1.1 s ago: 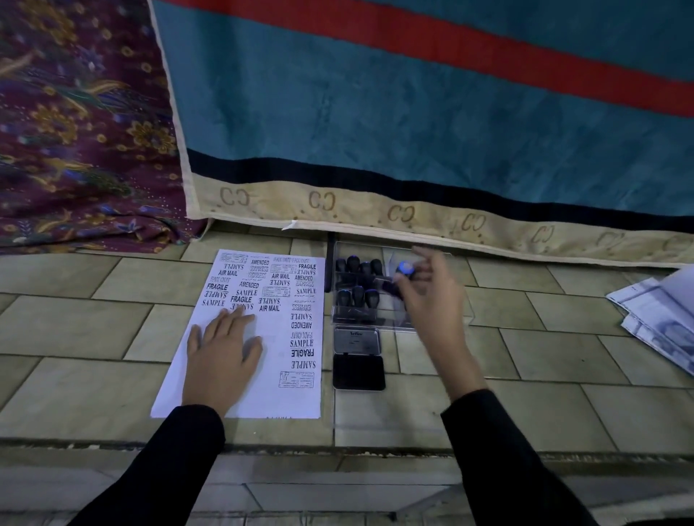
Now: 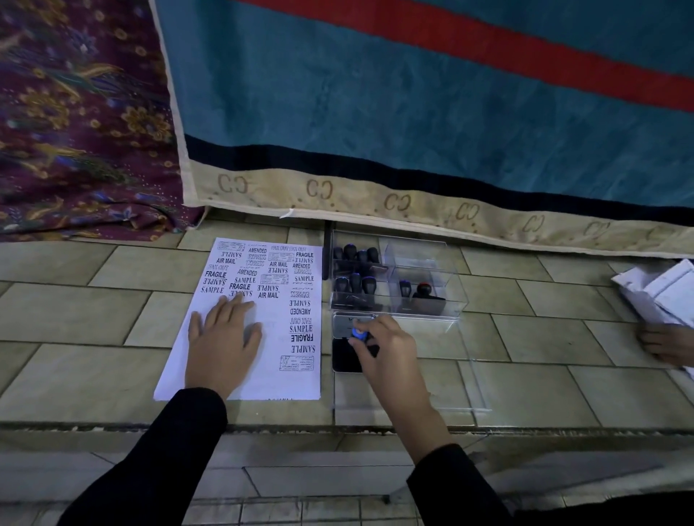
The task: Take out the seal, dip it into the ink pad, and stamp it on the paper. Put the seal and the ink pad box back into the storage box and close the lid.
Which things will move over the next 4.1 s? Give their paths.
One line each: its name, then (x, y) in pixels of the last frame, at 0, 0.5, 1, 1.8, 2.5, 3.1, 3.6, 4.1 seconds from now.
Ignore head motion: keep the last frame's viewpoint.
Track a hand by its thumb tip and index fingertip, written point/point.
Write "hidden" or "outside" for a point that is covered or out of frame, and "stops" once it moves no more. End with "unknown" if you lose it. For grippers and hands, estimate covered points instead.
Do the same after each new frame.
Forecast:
blue-topped rubber stamp: (357, 343) (359, 348) (307, 364) (302, 365) (444, 265) (437, 282) (437, 287) (438, 291)
left hand: (255, 323)/(250, 303) (254, 324)/(252, 303) (254, 322)/(252, 302) (256, 324)/(251, 303) (255, 323)/(251, 302) (263, 331)/(251, 297) (280, 320)/(267, 294) (355, 369)/(329, 297)
right hand: (351, 340)/(351, 327) (352, 345)/(352, 335) (298, 360)/(299, 345) (298, 360)/(297, 355) (447, 255)/(449, 244) (440, 280)/(441, 273) (445, 277)/(438, 268) (381, 317)/(378, 318)

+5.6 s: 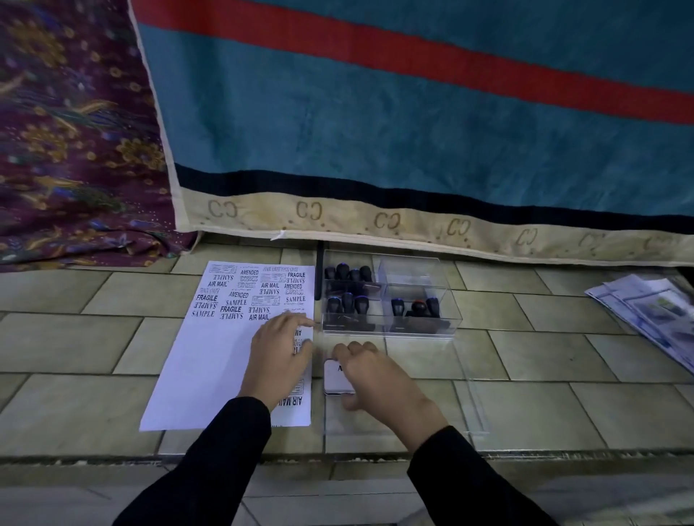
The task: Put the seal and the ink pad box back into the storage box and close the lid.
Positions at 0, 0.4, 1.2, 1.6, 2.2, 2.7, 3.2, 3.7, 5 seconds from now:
ink pad with white lid: (345, 376) (403, 269) (404, 268) (405, 272) (432, 279) stops
clear plastic storage box lid: (401, 386) (401, 386) (401, 386) (401, 386) (401, 386) (403, 390) (391, 281) (389, 284) (390, 317)
left hand: (310, 341)/(317, 325) (297, 343)/(301, 328) (298, 341)/(301, 329) (298, 341)/(302, 330) (315, 328)/(317, 327) (327, 374)/(320, 382) (320, 281)/(319, 273) (327, 288)/(321, 275) (323, 324)/(322, 327)
right hand: (350, 393)/(340, 353) (392, 284)/(398, 252) (401, 289)/(400, 273) (406, 290)/(397, 279) (458, 336)/(472, 324) (478, 384)/(471, 391) (456, 288)/(459, 278) (445, 289)/(449, 284) (457, 319)/(452, 322)

